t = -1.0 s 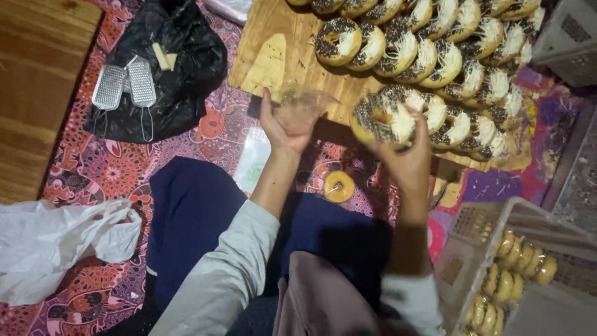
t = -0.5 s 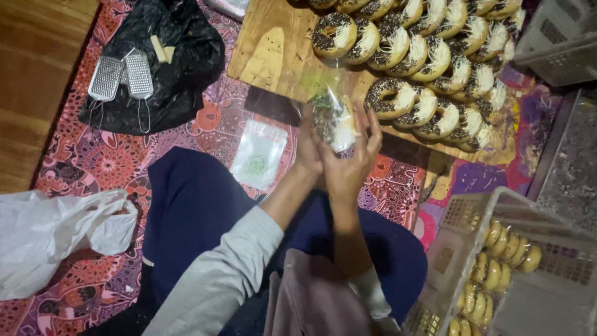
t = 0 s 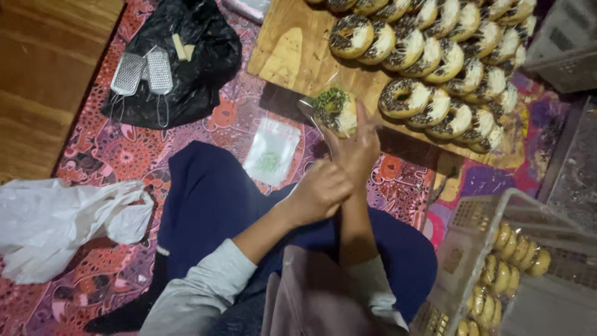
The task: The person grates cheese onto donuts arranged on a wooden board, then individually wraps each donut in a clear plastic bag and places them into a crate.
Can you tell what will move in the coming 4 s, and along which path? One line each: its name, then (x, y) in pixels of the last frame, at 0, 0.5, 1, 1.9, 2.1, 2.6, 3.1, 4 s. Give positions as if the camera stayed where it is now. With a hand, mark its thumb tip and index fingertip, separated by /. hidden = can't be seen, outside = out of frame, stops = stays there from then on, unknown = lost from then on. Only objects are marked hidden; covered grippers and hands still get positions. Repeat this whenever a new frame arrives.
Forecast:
chocolate and cheese donut: (336, 112) (210, 206) (189, 216) (218, 213) (225, 200) (351, 171) outside (544, 261)
wrapped donut: (345, 173) (345, 173) (345, 173) (345, 173) (345, 173) (356, 167) (584, 305) (553, 269)
clear plastic bag with green logo: (330, 112) (209, 199) (190, 211) (218, 213) (224, 201) (351, 171) outside (544, 261)
clear plastic bag with green logo: (271, 151) (271, 151) (271, 151) (271, 151) (271, 151) (271, 151) (299, 148) (373, 141)
left hand: (345, 186)/(346, 172) (212, 182)/(216, 179) (200, 196)/(204, 190) (201, 218)/(200, 229) (218, 220)/(216, 227) (337, 169)/(330, 165) (289, 137)/(288, 133) (361, 157)/(359, 137)
right hand: (321, 130)/(359, 101) (243, 191)/(246, 185) (234, 172)/(231, 159) (238, 191)/(252, 200) (249, 193)/(257, 193) (349, 167)/(353, 160) (575, 298)/outside (375, 156)/(372, 152)

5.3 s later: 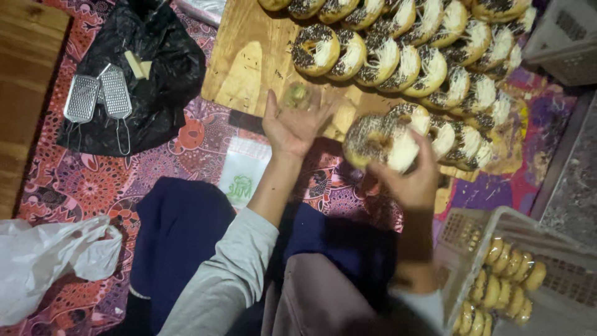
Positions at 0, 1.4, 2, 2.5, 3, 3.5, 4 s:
chocolate and cheese donut: (381, 143) (137, 319) (139, 303) (136, 265) (296, 190) (252, 208) (252, 208)
clear plastic bag with green logo: (301, 101) outside (121, 317) (130, 274) (295, 191) (252, 208) (252, 208)
clear plastic bag with green logo: (244, 173) (244, 173) (244, 173) (244, 173) (255, 167) (256, 162) (263, 113)
left hand: (271, 93)/(297, 87) (158, 251)/(164, 242) (148, 265)/(144, 254) (155, 254)/(157, 263) (242, 170)/(243, 159) (238, 152)/(224, 124) (249, 116)/(242, 96)
right hand: (363, 159)/(395, 122) (166, 274)/(159, 264) (208, 256)/(202, 232) (213, 226)/(221, 231) (313, 175)/(323, 166) (261, 165)/(261, 154) (261, 144)/(257, 123)

